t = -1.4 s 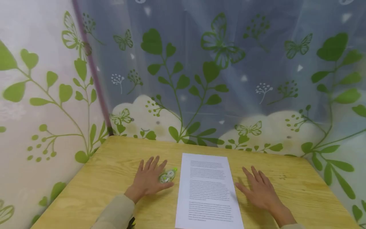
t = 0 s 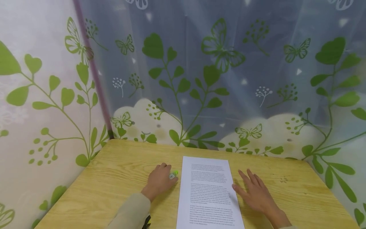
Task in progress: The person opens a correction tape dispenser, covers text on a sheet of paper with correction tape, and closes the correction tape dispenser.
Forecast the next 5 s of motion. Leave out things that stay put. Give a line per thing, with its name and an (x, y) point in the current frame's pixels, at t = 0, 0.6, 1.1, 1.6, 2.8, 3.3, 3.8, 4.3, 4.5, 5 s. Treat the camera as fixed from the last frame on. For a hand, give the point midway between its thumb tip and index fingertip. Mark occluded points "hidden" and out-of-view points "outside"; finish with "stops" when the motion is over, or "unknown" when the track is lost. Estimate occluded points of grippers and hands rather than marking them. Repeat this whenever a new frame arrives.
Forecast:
green correction tape dispenser: (173, 175) (174, 176) (174, 174) (175, 174) (178, 166) (182, 164) (187, 167) (192, 172) (195, 172) (204, 177)
left hand: (174, 170) (175, 175) (174, 175) (173, 175) (181, 160) (183, 154) (184, 157) (187, 161) (189, 163) (197, 169)

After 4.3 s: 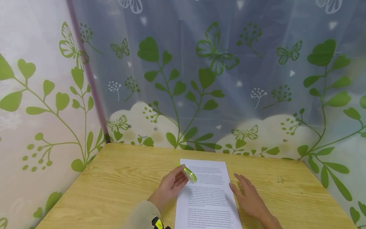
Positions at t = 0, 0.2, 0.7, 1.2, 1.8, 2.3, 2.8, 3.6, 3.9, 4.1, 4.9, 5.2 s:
green correction tape dispenser: (189, 174) (192, 175) (201, 179) (206, 180) (207, 180) (207, 181) (210, 174) (211, 175) (210, 175) stops
left hand: (184, 164) (186, 166) (194, 172) (198, 174) (201, 174) (202, 174) (191, 166) (199, 172) (201, 176) (200, 177) (206, 183) (207, 182)
right hand: (230, 174) (229, 174) (224, 174) (218, 171) (210, 170) (209, 172) (215, 167) (217, 166) (215, 167) (216, 167) stops

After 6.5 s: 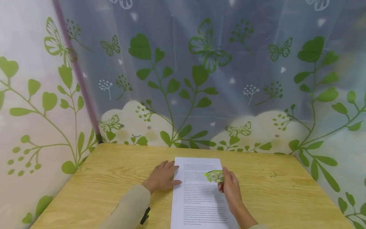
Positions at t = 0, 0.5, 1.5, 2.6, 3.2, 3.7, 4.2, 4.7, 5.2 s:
green correction tape dispenser: (216, 176) (216, 178) (224, 172) (196, 164) stops
right hand: (221, 168) (221, 169) (223, 165) (192, 158) (191, 160) stops

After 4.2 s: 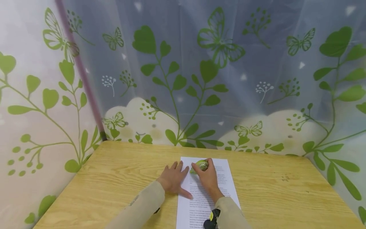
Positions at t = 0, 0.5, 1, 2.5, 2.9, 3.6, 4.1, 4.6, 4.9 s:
green correction tape dispenser: (201, 166) (200, 166) (200, 167) (201, 166) (203, 167) (204, 167) (206, 167) (208, 167) (210, 168)
right hand: (196, 160) (195, 161) (196, 161) (198, 162) (199, 162) (201, 163) (202, 163) (204, 163) (205, 163)

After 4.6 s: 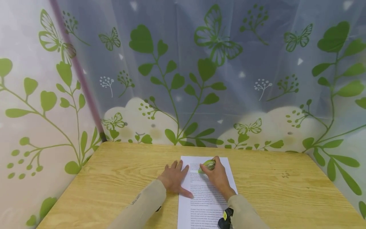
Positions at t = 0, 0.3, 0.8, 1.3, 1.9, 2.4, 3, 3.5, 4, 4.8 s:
green correction tape dispenser: (208, 166) (210, 166) (211, 166) (214, 166) (215, 166) (217, 166) (219, 166) (220, 166) (222, 166) (225, 166)
right hand: (204, 162) (206, 162) (207, 162) (209, 162) (211, 162) (212, 162) (214, 162) (215, 162) (217, 162) (220, 163)

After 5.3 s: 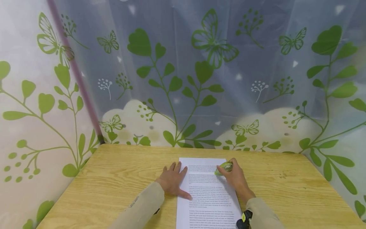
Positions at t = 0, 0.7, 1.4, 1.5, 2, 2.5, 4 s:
green correction tape dispenser: (225, 167) (228, 168) (231, 167) (231, 167) (232, 167) (234, 167) (214, 166)
right hand: (220, 164) (223, 164) (225, 164) (225, 164) (227, 164) (228, 164) (210, 158)

